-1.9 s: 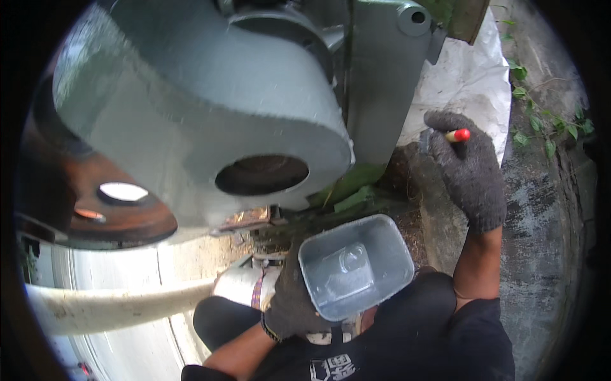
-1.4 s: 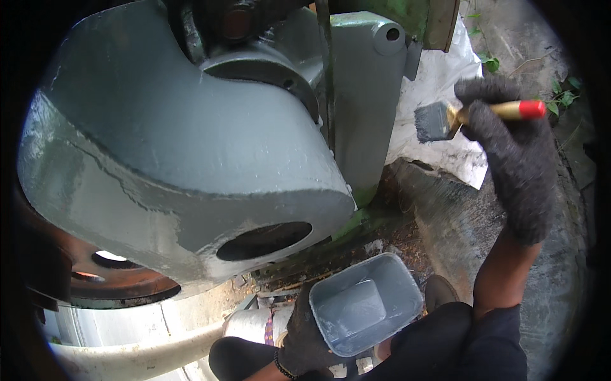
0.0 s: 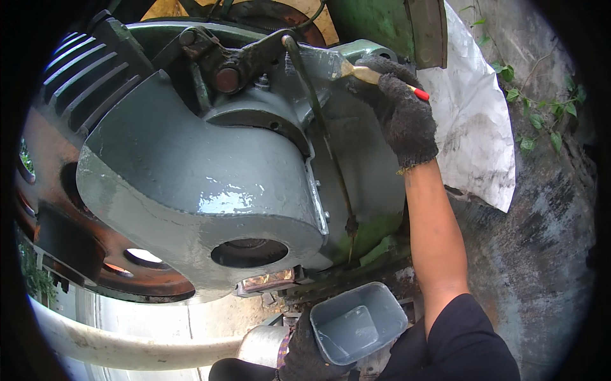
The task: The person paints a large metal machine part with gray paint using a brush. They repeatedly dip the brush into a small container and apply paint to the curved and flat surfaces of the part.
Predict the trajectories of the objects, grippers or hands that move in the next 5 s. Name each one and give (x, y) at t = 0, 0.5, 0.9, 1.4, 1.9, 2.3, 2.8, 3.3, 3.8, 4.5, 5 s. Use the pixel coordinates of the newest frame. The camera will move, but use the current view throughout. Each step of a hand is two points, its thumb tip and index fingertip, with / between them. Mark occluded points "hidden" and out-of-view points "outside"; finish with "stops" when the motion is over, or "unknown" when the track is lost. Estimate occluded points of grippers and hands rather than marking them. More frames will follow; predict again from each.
wooden paintbrush with red tip: (370, 76) (373, 81) (353, 80) (360, 81) (363, 78) (379, 82) (386, 80) (405, 84) (464, 224) (385, 245) (439, 65)
plastic tub of gray paint: (358, 323) (358, 318) (355, 319) (356, 319) (355, 317) (354, 320) (357, 321) (358, 320) (353, 312) (345, 303) (349, 307)
left hand: (358, 357)/(324, 307) (360, 352)/(327, 305) (357, 352)/(321, 304) (357, 353)/(324, 302) (360, 351)/(324, 301) (357, 353)/(315, 303) (359, 356)/(313, 304) (360, 355)/(314, 305) (360, 352)/(322, 297) (359, 341)/(314, 293) (351, 338)/(321, 297)
right hand: (382, 81)/(367, 64) (387, 89)/(376, 70) (364, 83)/(353, 68) (367, 83)/(359, 67) (368, 85)/(359, 69) (391, 84)/(379, 69) (398, 85)/(389, 68) (420, 85)/(413, 70) (452, 167)/(443, 155) (393, 247)/(382, 233) (457, 83)/(447, 63)

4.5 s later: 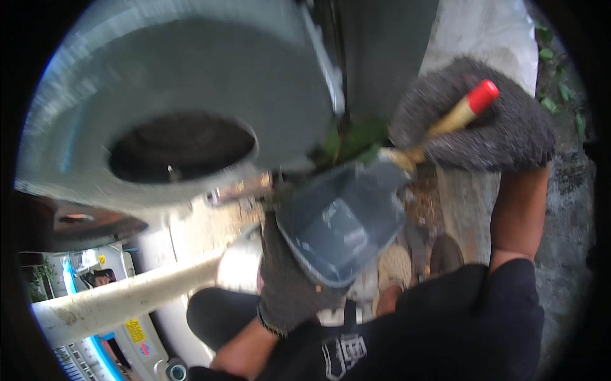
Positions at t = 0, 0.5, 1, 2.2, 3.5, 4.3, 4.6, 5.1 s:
wooden paintbrush with red tip: (420, 150) hidden outside outside hidden hidden hidden hidden
plastic tub of gray paint: (339, 225) (344, 231) (333, 237) (342, 238) (343, 246) (335, 244) (340, 240) (328, 237)
left hand: (354, 276)/(298, 208) (344, 271)/(308, 215) (343, 280)/(299, 224) (347, 281)/(298, 221) (339, 290)/(292, 224) (336, 288)/(297, 232) (338, 282)/(297, 218) (331, 272)/(301, 221)

